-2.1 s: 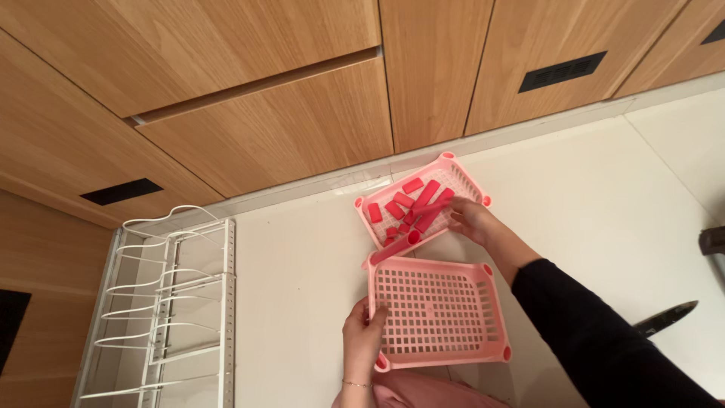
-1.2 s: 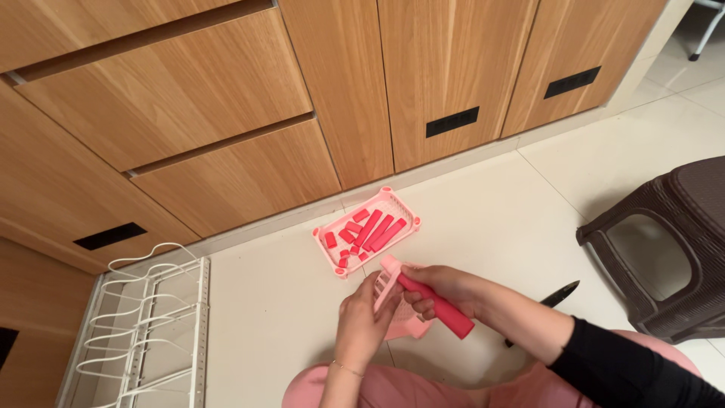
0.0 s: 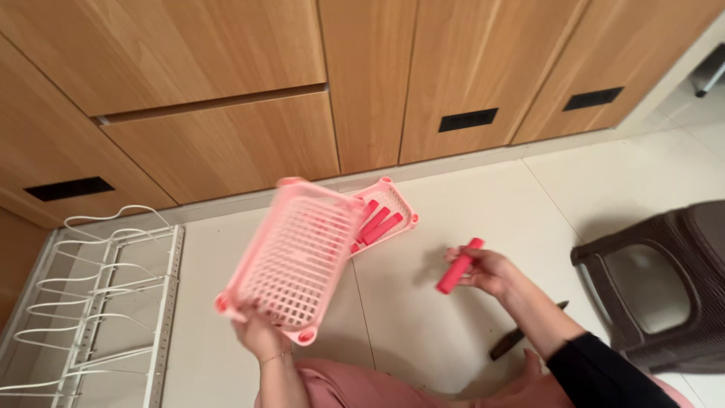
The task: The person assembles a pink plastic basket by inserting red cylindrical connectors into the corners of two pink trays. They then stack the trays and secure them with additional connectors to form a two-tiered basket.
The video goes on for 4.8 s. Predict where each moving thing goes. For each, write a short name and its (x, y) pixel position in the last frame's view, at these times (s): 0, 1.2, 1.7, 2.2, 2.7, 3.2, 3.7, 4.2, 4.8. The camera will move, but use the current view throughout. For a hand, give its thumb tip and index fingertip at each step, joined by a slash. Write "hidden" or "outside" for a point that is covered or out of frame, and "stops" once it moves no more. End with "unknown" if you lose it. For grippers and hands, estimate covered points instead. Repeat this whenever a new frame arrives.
pink perforated plastic tray: (294, 261) (332, 254) (386, 298) (388, 296) (386, 296) (386, 298) (399, 281) (405, 260) (405, 260)
pink perforated plastic tray: (374, 219) (387, 279) (388, 303) (388, 303) (386, 303) (386, 305) (399, 288) (406, 266) (406, 266)
long red connector tube: (460, 265) (379, 283) hidden hidden hidden hidden hidden hidden hidden
left hand: (246, 301)/(250, 296) (297, 288)/(295, 283) (331, 272)/(328, 274) (330, 291)/(325, 290) (334, 296)/(328, 294) (330, 301)/(327, 300) (345, 304)/(338, 287) (343, 301)/(340, 308) (360, 291)/(363, 293)
right hand: (465, 249)/(454, 250) (378, 341)/(372, 315) (456, 302)/(456, 295) (451, 299)/(451, 289) (451, 297)/(449, 288) (446, 305)/(450, 297) (461, 288)/(462, 281) (459, 285)/(467, 293) (494, 295)/(487, 284)

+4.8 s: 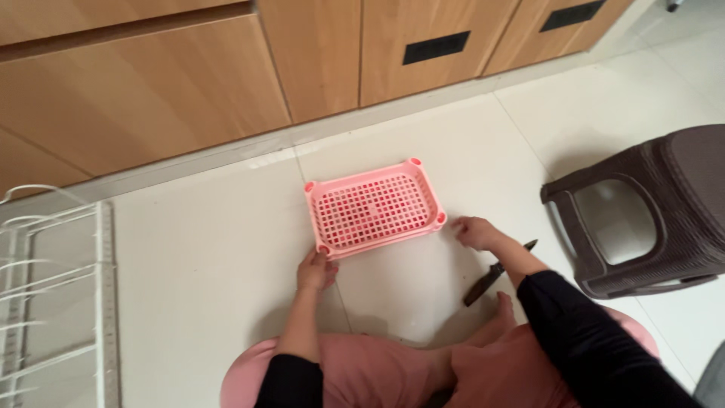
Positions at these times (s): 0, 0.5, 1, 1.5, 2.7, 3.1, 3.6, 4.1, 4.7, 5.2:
black kitchen knife: (496, 271) (496, 263) (474, 203) (444, 205) (537, 255) (529, 255) (529, 255) (529, 255) (545, 253) outside
left hand: (324, 248)/(328, 248) (317, 250)/(304, 257) (429, 214)/(400, 196) (445, 203)/(438, 209) (434, 260)/(424, 251) (320, 240)/(309, 232) (320, 239)/(307, 237) (329, 244)/(303, 237) (472, 288)/(467, 263) (567, 286)/(561, 256)
right hand: (461, 237)/(455, 227) (477, 270)/(483, 272) (465, 222)/(475, 221) (450, 235)/(457, 223) (539, 267)/(547, 255) (505, 189)/(498, 187) (430, 212)/(432, 213) (540, 247)/(540, 243) (543, 274)/(551, 264) outside

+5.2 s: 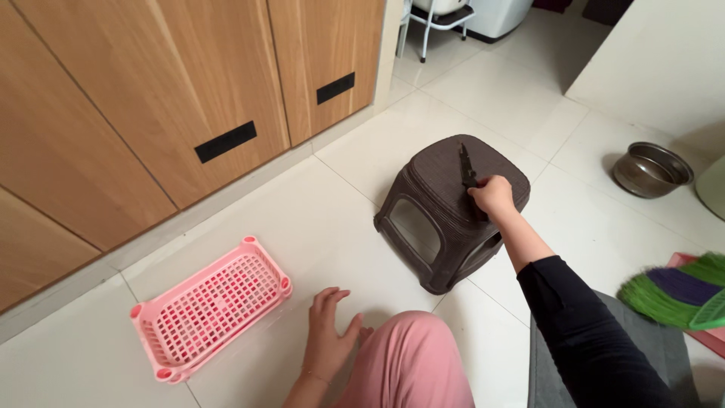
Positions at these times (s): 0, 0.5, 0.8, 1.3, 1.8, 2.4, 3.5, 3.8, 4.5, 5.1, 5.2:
pink perforated plastic tray: (215, 307) (215, 307) (215, 307) (211, 301) (235, 331) (236, 336) (292, 356) (280, 342) (253, 352) stops
pink perforated plastic tray: (219, 312) (219, 312) (219, 312) (214, 307) (236, 338) (234, 343) (214, 305) (213, 292) (195, 289) stops
small red end cap: hidden hidden hidden hidden hidden hidden (163, 344) (163, 344) (163, 344) (167, 325) (171, 324)
left hand: (358, 317)/(346, 293) (260, 315)/(244, 298) (159, 365)/(129, 371) (161, 363)/(153, 366) (169, 385)/(167, 402) (164, 368)/(155, 373) (164, 350)/(175, 357) (179, 350)/(171, 368) (186, 363)/(179, 354) (184, 332)/(181, 320) (185, 332)/(181, 319)
right hand: (469, 190)/(477, 183) (308, 224)/(312, 213) (283, 275)/(292, 264) (276, 280)/(282, 281) (290, 305)/(307, 302) (280, 287)/(285, 281) (312, 303)/(315, 298) (310, 297)/(312, 292) (289, 301)/(305, 285) (201, 317)/(208, 317) (204, 319)/(212, 316)

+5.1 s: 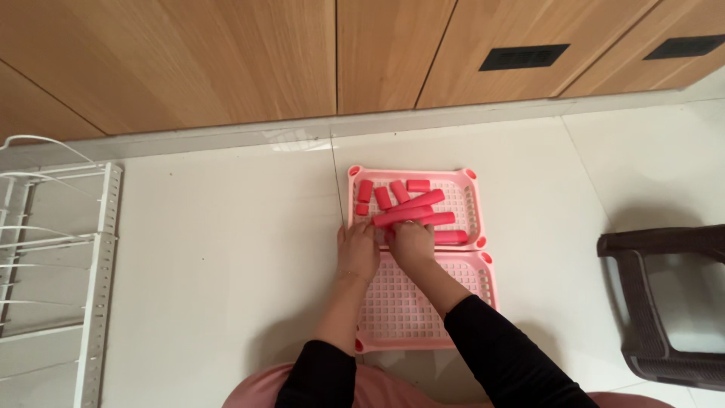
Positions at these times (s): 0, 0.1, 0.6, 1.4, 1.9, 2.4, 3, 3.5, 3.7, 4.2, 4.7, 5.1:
small red end cap: (390, 237) (390, 237) (467, 231) (494, 261) (494, 259) (493, 257) (488, 258) (488, 258) (487, 256) hidden hidden hidden
small red end cap: hidden hidden (387, 228) (387, 228) (387, 228) (387, 228) (387, 228) (387, 228) (387, 228) (387, 228) (386, 216) (385, 207)
left hand: (373, 240)/(373, 226) (372, 239)/(371, 225) (374, 235)/(372, 226) (376, 240)/(375, 233) (375, 239)/(375, 232) (357, 255)/(351, 243) (353, 261)/(349, 253) (361, 265)/(348, 251) (358, 273)/(350, 257) (362, 272)/(352, 262) (357, 215)/(359, 208) (358, 216)/(360, 208)
right hand: (391, 235)/(394, 238) (390, 237)/(395, 238) (465, 240)/(462, 230) (492, 265)/(492, 261) (488, 258)/(490, 258) (481, 244)/(491, 257) (477, 249)/(484, 255) (467, 262)/(477, 257) (466, 263)/(475, 255) (466, 248)/(460, 239) (383, 232)/(370, 217) (382, 227)/(373, 219)

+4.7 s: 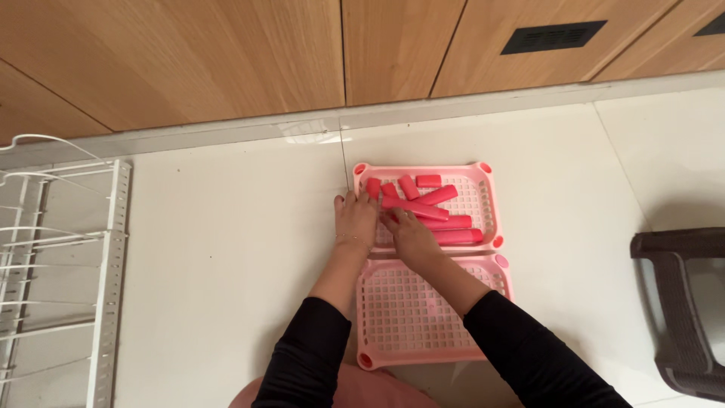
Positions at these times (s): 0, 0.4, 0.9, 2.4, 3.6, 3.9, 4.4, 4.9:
pink perforated plastic tray: (434, 308) (434, 308) (434, 308) (426, 308) (423, 293) (428, 293) stops
small red end cap: (398, 219) (397, 209) (479, 232) (516, 345) (522, 334) (514, 340) hidden hidden
small red end cap: (373, 224) (372, 229) (371, 234) (370, 308) (357, 310) (354, 310) (358, 317) (362, 325)
left hand: (368, 215)/(370, 207) (369, 215)/(372, 207) (387, 236)/(377, 224) (381, 314)/(378, 301) (353, 311)/(341, 314) (359, 306)/(356, 309) (352, 300)/(357, 301) (360, 314)/(366, 315)
right hand: (395, 234)/(382, 217) (394, 229)/(385, 219) (479, 219)/(475, 211) (518, 361)/(511, 336) (504, 334)/(504, 326) (500, 321)/(506, 329) (430, 346)/(431, 315) (433, 340)/(439, 325)

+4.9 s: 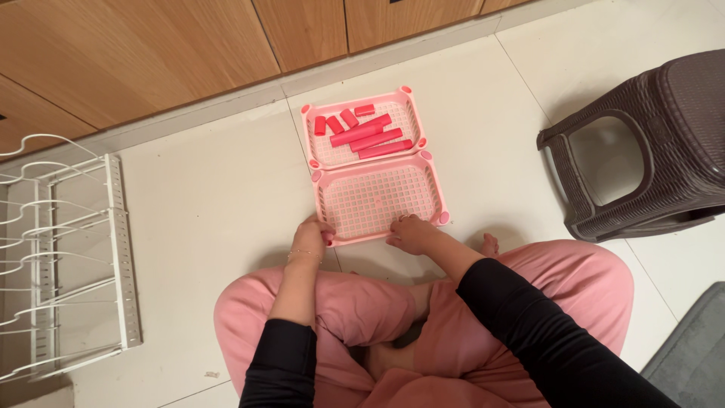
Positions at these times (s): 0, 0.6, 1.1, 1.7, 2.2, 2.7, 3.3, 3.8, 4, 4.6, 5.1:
pink perforated plastic tray: (378, 199) (379, 203) (381, 207) (380, 209) (420, 223) (404, 205) stops
pink perforated plastic tray: (364, 128) (364, 128) (364, 128) (364, 128) (364, 128) (364, 128) (364, 128) (374, 143) stops
long red connector tube: (385, 148) (385, 148) (385, 148) (385, 148) (385, 148) (373, 143) (358, 132) (318, 174) (309, 169) (305, 172) (305, 178)
left hand: (325, 231)/(330, 232) (324, 238)/(326, 224) (328, 248)/(312, 239) (332, 228)/(327, 243) (340, 223)/(324, 218) (371, 176)/(349, 153) (384, 184)/(367, 175) (327, 184)/(329, 180) (317, 182)/(316, 183) (321, 190)/(328, 189) (327, 186)/(332, 191)
right hand: (390, 243)/(395, 233) (389, 241)/(396, 233) (405, 245)/(400, 235) (410, 244)/(400, 239) (451, 252)/(443, 245) (391, 143)/(377, 136) (364, 143)/(365, 135) (332, 174)/(327, 169) (322, 185)/(318, 180) (307, 181)/(312, 174) (304, 187)/(313, 182)

